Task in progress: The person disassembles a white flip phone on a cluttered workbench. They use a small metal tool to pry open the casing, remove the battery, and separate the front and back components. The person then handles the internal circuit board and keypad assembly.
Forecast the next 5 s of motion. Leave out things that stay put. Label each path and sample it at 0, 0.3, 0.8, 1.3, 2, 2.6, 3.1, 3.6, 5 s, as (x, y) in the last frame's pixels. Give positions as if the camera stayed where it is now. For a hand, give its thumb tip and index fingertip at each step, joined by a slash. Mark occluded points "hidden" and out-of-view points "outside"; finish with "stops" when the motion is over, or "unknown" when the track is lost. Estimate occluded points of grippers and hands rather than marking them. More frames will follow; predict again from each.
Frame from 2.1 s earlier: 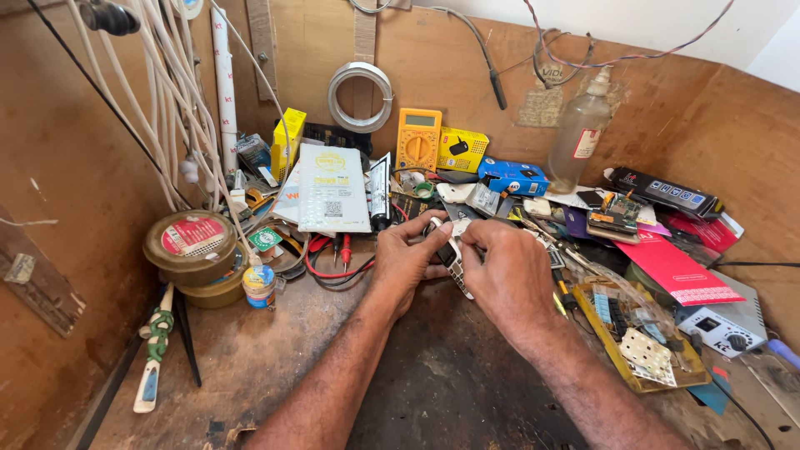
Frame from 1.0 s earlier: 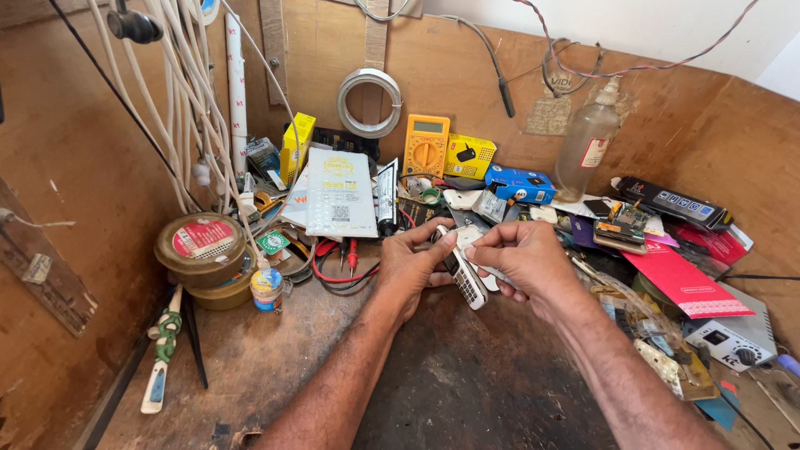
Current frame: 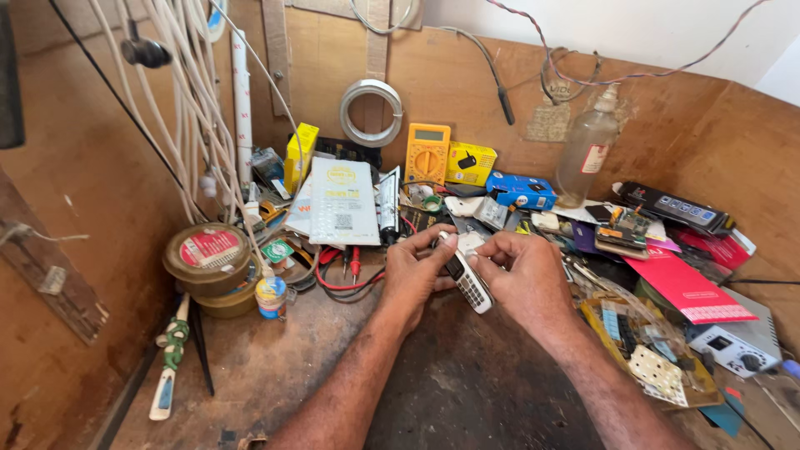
white phone rear housing: (474, 271) (473, 273) (474, 268) (477, 268) (474, 267) (470, 272) (475, 275) (477, 268) (486, 257)
small metal pry blade: hidden hidden (499, 276) (492, 258) (484, 257) (475, 257) hidden hidden (528, 286)
left hand: (453, 241)/(456, 231) (455, 242)/(458, 233) (452, 236)/(458, 232) (455, 240)/(457, 227) (454, 239)/(459, 231) (451, 238)/(457, 235) (452, 239)/(458, 234) (448, 237)/(458, 230) (475, 263)/(461, 219)
right hand: (473, 259)/(480, 259) (479, 271)/(482, 273) (486, 280)/(492, 276) (483, 264)/(488, 250) (476, 263)/(478, 255) (471, 262)/(472, 260) (468, 263)/(468, 265) (493, 276)/(492, 276) (487, 286)/(496, 306)

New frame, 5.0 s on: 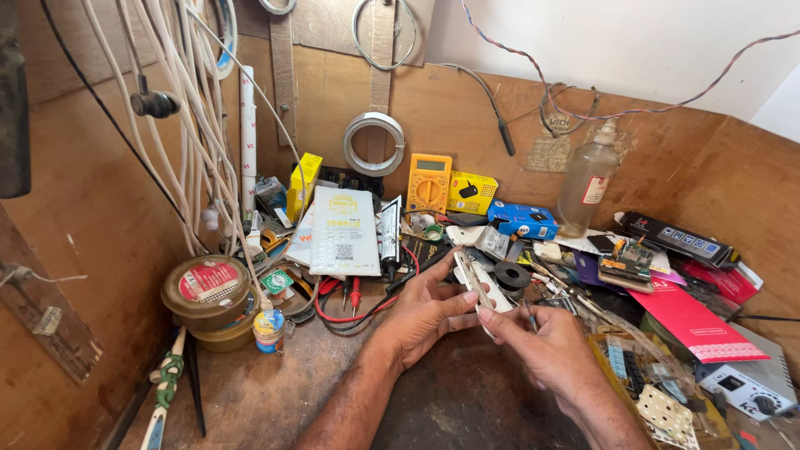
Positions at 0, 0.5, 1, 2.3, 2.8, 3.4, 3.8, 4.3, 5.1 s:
white phone front casing with keypad: (475, 297) (472, 303) (473, 304) (464, 304) (460, 300) (457, 299) (464, 302) (469, 307) (470, 311)
phone circuit board with screen: (479, 290) (484, 293) (484, 293) (516, 295) (534, 293) (521, 304) (512, 320) stops
small metal pry blade: (530, 318) (532, 326) (527, 335) hidden hidden hidden (563, 327) (578, 304) (549, 282)
left hand: (476, 294)/(463, 248) (473, 303)/(466, 254) (476, 302)/(472, 258) (459, 301)/(473, 266) (456, 294)/(460, 261) (453, 289)/(454, 259) (459, 294)/(467, 263) (463, 301)/(469, 264) (472, 298)/(473, 268)
right hand: (488, 317)/(497, 338) (492, 318)/(499, 338) (498, 320)/(499, 308) (549, 305)/(539, 310) (574, 302)/(555, 315) (560, 303)/(546, 317) (527, 307)/(532, 336) (539, 296)/(547, 303) (505, 275)/(509, 279)

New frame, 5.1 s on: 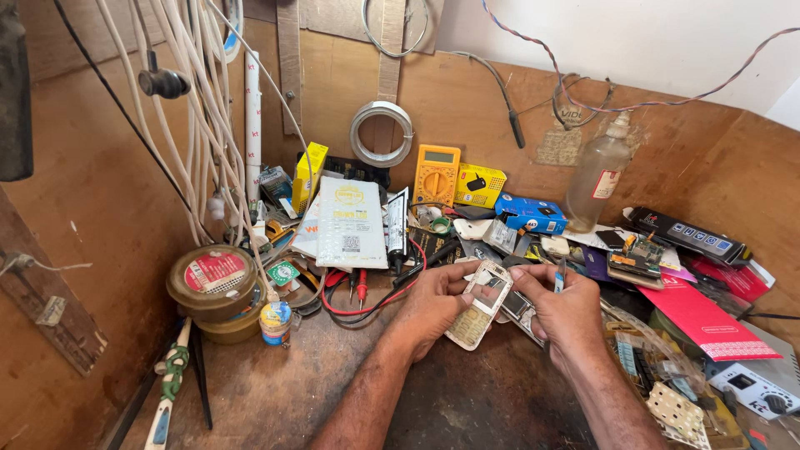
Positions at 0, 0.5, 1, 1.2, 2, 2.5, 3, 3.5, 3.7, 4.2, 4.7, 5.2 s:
small metal pry blade: (560, 278) (555, 278) (560, 283) (567, 292) hidden hidden hidden hidden hidden hidden hidden hidden
right hand: (515, 270)/(519, 274) (512, 272)/(514, 272) (522, 274)/(515, 275) (526, 267)/(526, 273) (487, 300)/(488, 288) (482, 303)/(494, 302) (517, 278)/(511, 270) (526, 275)/(523, 264) (526, 274)/(523, 266) (518, 275)/(516, 273) (515, 282)/(517, 276) (520, 275)/(516, 279)

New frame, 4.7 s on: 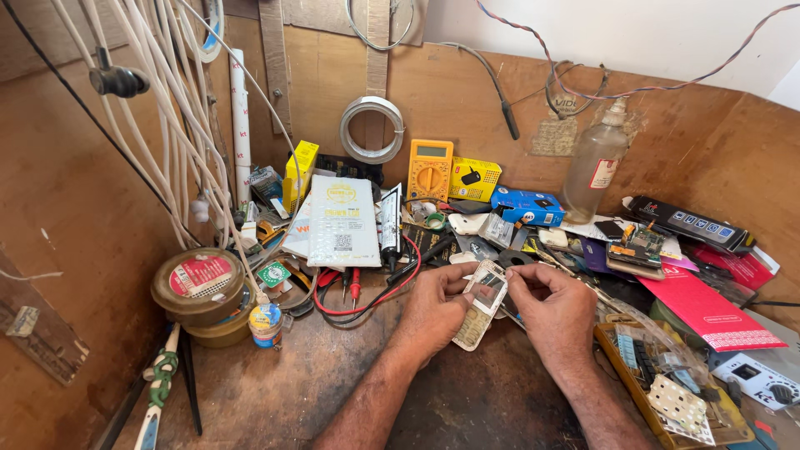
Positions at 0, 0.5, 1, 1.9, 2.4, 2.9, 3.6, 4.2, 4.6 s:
white phone front casing with keypad: (480, 306) (483, 306) (483, 304) (453, 283) (447, 263) (440, 241) stops
small metal pry blade: hidden hidden hidden hidden hidden (524, 311) (476, 276) (438, 236) (433, 243)
left hand: (474, 295)/(488, 268) (476, 296)/(488, 266) (476, 295)/(488, 264) (471, 300)/(435, 254) (440, 253)/(433, 228) (468, 263)/(466, 232) (451, 256)/(455, 249) (416, 248)/(417, 230) (430, 248)/(428, 218)
right hand: (511, 276)/(513, 270) (516, 270)/(512, 273) (516, 269)/(512, 277) (516, 285)/(524, 291) (542, 276)/(551, 282) (502, 327)/(531, 306) (511, 287)/(530, 276) (545, 279)/(557, 287) (498, 323)/(515, 285)

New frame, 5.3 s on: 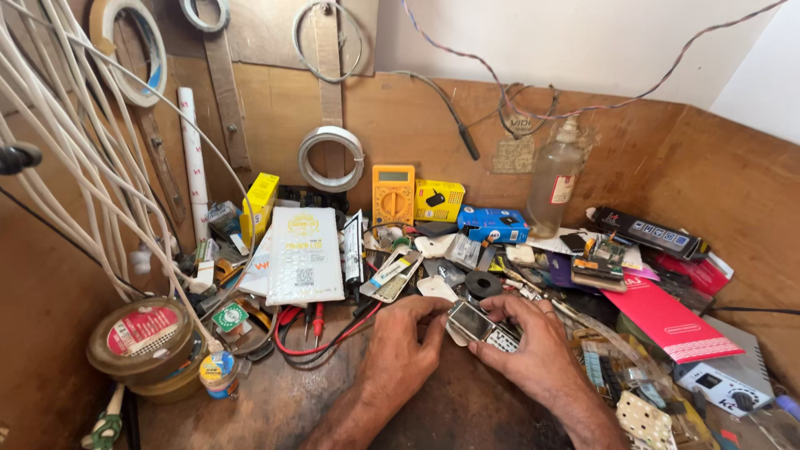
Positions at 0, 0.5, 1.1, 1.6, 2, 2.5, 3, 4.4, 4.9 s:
phone circuit board with screen: (484, 329) (446, 323) (427, 349) (420, 363) (408, 372) (407, 364) (409, 356) (404, 359) (404, 360)
small wooden brush: hidden hidden hidden (520, 279) (524, 272) (580, 238) (530, 265) hidden hidden
left hand: (443, 320)/(449, 308) (432, 317)/(435, 305) (425, 337)/(416, 311) (431, 373)/(411, 322) (418, 385)/(395, 318) (419, 380)/(392, 314) (417, 376)/(398, 315) (412, 373)/(398, 323) (401, 371)/(400, 337)
right hand: (475, 351)/(485, 303) (443, 343)/(460, 290) (457, 322)/(472, 308) (538, 295)/(538, 290) (536, 285)/(544, 282) (587, 249)/(590, 246) (541, 281)/(541, 268) (422, 353)/(421, 336) (418, 363)/(415, 336)

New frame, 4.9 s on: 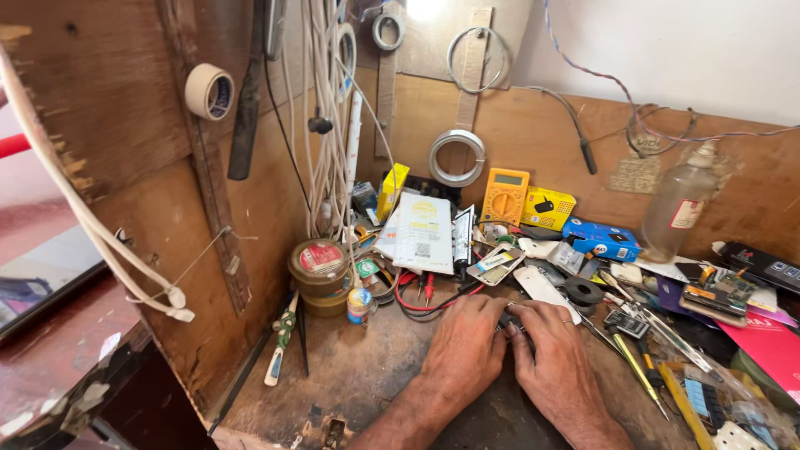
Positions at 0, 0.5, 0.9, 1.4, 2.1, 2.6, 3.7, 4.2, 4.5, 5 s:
toothbrush with green-wrapped handle: (281, 340) (301, 299) (287, 301) (479, 339) (562, 330) (542, 331) (550, 320) (583, 338) (604, 359) (604, 359)
left hand: (501, 332)/(503, 305) (311, 368)/(301, 309) (274, 391)/(265, 324) (438, 381)/(441, 339) (502, 339)/(492, 290) (499, 341)/(483, 284) stops
right hand: (514, 330)/(515, 309) (509, 325)/(514, 305) (509, 322)/(514, 303) (515, 333)/(471, 323) (556, 337)/(570, 323) (544, 346)/(537, 306) (544, 330)/(533, 306) (583, 341)/(589, 333) (506, 351)/(501, 312) (511, 334)/(507, 299)

